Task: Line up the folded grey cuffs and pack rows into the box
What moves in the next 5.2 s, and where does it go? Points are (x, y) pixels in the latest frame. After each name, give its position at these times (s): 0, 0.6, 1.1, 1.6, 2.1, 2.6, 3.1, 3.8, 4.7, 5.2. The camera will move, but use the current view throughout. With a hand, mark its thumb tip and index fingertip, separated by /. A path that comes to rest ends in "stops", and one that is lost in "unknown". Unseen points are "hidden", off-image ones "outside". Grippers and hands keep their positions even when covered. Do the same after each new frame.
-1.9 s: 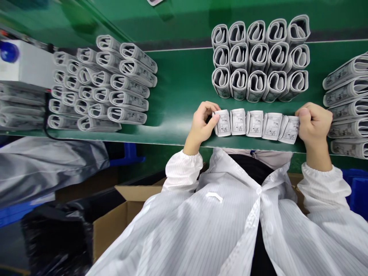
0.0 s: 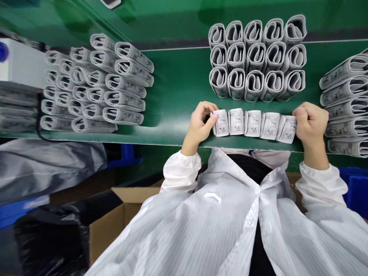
left hand: (217, 119)/(213, 113) (217, 118)/(214, 113) (216, 119)/(213, 114) (210, 118)/(206, 111) (211, 115)/(208, 110) stops

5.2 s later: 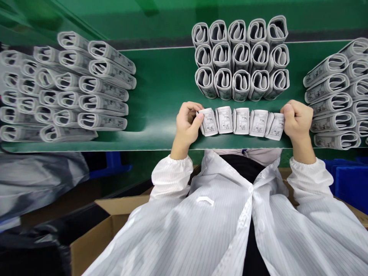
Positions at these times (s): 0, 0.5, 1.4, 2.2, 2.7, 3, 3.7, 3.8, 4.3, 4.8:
right hand: (286, 104)/(287, 119) (285, 104)/(287, 119) (286, 105)/(285, 119) (287, 105)/(286, 119) (289, 105)/(285, 119) (292, 108)/(284, 120) (289, 110)/(286, 118) (289, 110)/(286, 118) (288, 109)/(285, 118) (284, 110)/(284, 118)

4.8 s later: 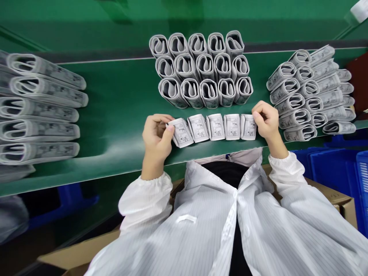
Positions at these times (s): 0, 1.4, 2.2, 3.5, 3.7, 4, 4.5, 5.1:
row of five folded grey cuffs: (216, 127) hidden outside outside hidden hidden hidden hidden
block of folded grey cuffs: (204, 68) (188, 65) outside hidden hidden hidden hidden hidden
batch of folded grey cuffs: (308, 95) (308, 95) (308, 95) (308, 95) (308, 95) (301, 100) (296, 98) (295, 94)
left hand: (172, 125)/(168, 123) (197, 107)/(170, 76) (210, 76)/(188, 40) (206, 59)/(199, 41) (241, 99)/(246, 82) (274, 128)/(293, 110) (280, 127)/(298, 112) (281, 125)/(297, 112)
right hand: (252, 112)/(255, 119) (230, 69)/(231, 43) (215, 74)/(234, 30) (277, 109)/(276, 91) (327, 95)/(340, 81) (314, 103)/(318, 87) (325, 94)/(335, 85) (321, 86)/(325, 80)

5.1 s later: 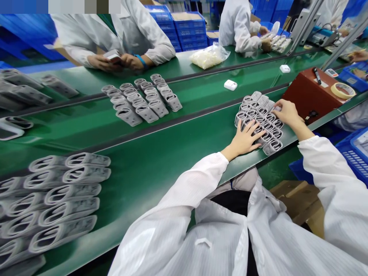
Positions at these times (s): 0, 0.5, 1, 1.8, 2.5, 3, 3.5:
batch of folded grey cuffs: (259, 121) (260, 121) (260, 122) (210, 141) (205, 144) (203, 146) (197, 156)
left hand: (260, 144)/(265, 131) (259, 144)/(264, 132) (259, 144)/(264, 132) (225, 163)/(231, 155) (184, 162)/(178, 160) (182, 152)/(174, 147) (170, 156)/(156, 147)
right hand: (272, 112)/(273, 108) (280, 107)/(281, 103) (271, 110)/(272, 106) (206, 125)/(203, 119) (219, 111)/(220, 110) (224, 138)/(222, 129) (216, 128)/(221, 128)

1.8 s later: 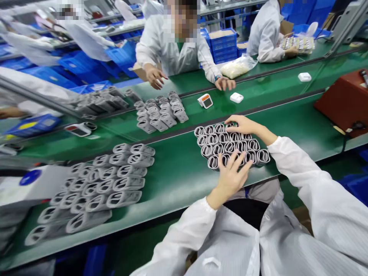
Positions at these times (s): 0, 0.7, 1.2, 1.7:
batch of folded grey cuffs: (230, 146) (226, 148) (225, 148) (219, 157)
left hand: (243, 169)/(249, 162) (206, 162)/(201, 159) (205, 153)/(199, 148) (195, 155)/(186, 146)
right hand: (227, 131)/(225, 125) (241, 118)/(242, 117) (243, 144)/(242, 136) (236, 134)/(242, 135)

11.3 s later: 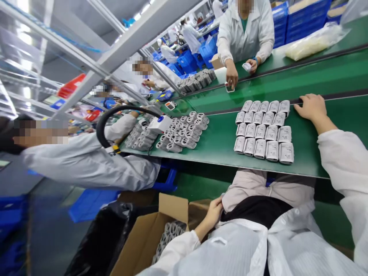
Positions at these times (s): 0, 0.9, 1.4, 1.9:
left hand: (228, 195)/(228, 196) (239, 113)/(237, 111) (247, 110)/(247, 111) (245, 112)/(248, 113)
right hand: (293, 106)/(298, 101) (292, 108)/(292, 103) (287, 112)/(287, 109) unknown

